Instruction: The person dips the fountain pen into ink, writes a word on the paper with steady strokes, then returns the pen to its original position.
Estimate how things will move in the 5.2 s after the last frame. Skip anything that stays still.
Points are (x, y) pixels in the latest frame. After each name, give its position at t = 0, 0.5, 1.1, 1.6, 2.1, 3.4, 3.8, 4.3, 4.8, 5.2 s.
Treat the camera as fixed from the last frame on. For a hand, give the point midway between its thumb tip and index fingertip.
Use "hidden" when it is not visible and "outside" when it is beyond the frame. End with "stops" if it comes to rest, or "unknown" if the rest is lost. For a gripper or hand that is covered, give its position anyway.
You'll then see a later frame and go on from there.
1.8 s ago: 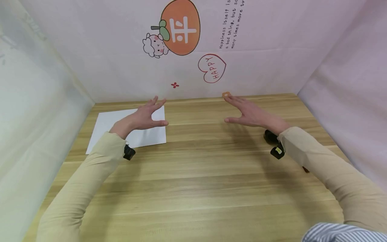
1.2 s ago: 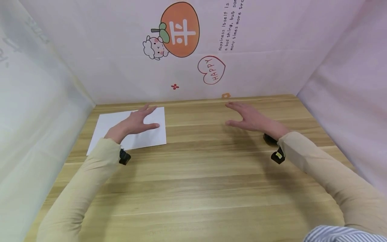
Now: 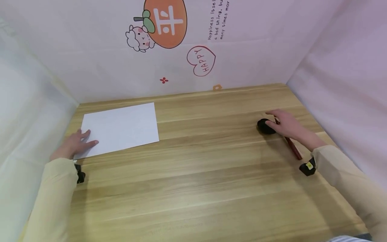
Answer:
white sheet of paper: (118, 130) (124, 130) (140, 131) (160, 133) (172, 135) (193, 139) (196, 139) stops
dark red fountain pen: (289, 140) (289, 140) (307, 141) (308, 142) (302, 141) (309, 145) (308, 138) (299, 128) (284, 124) (281, 123)
left hand: (96, 135) (103, 137) (119, 138) (138, 139) (151, 141) (172, 146) (174, 144) stops
right hand: (270, 118) (283, 128) (288, 135) (288, 140) (289, 139) (290, 127) (290, 125) (291, 121) (282, 121) (281, 121)

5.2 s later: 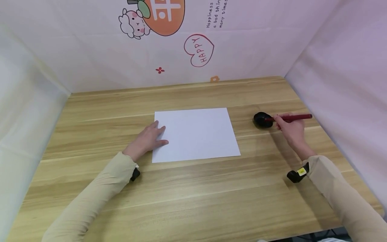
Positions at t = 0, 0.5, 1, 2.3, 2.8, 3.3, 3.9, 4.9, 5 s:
dark red fountain pen: (288, 118) (282, 114) (237, 107) (185, 113) (185, 114) (187, 114) (191, 113) (199, 113) (199, 113)
right hand: (279, 116) (273, 110) (229, 105) (179, 114) (180, 114) (182, 114) (186, 113) (193, 113) (194, 113)

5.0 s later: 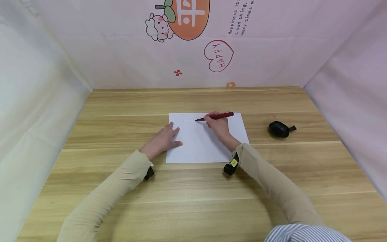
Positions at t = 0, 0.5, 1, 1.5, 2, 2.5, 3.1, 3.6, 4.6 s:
dark red fountain pen: (215, 117) (219, 117) (224, 117) (227, 117) (231, 118) (235, 118) (240, 118) (244, 119) (251, 120)
right hand: (209, 116) (214, 115) (218, 116) (221, 117) (225, 117) (230, 116) (235, 116) (238, 117) (246, 117)

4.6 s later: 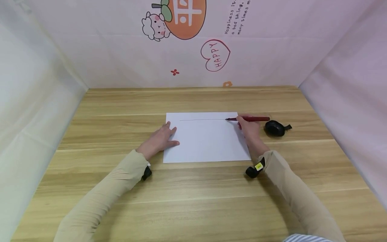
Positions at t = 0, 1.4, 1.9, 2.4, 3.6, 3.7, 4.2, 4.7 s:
dark red fountain pen: (248, 119) (258, 120) (260, 120) (234, 107) (221, 111) (221, 111) stops
right hand: (242, 116) (253, 117) (254, 117) (229, 106) (217, 110) stops

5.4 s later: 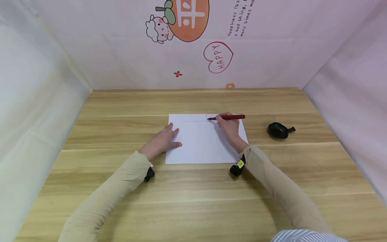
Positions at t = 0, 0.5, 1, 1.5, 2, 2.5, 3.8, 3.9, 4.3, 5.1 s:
dark red fountain pen: (226, 118) (228, 119) (228, 120) (229, 121) (229, 123) (229, 125) (229, 130) (229, 131) (229, 132) (228, 136)
right hand: (221, 116) (223, 117) (223, 119) (223, 121) (223, 122) (223, 124) (223, 130) (223, 130) (222, 132) (221, 136)

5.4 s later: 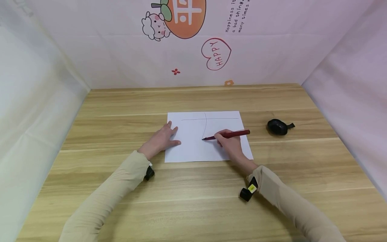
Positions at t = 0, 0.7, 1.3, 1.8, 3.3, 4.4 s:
dark red fountain pen: (226, 136) (225, 138) (225, 140) (223, 143) (219, 148) (230, 113)
right hand: (219, 135) (218, 138) (217, 141) (216, 144) (212, 149) (223, 113)

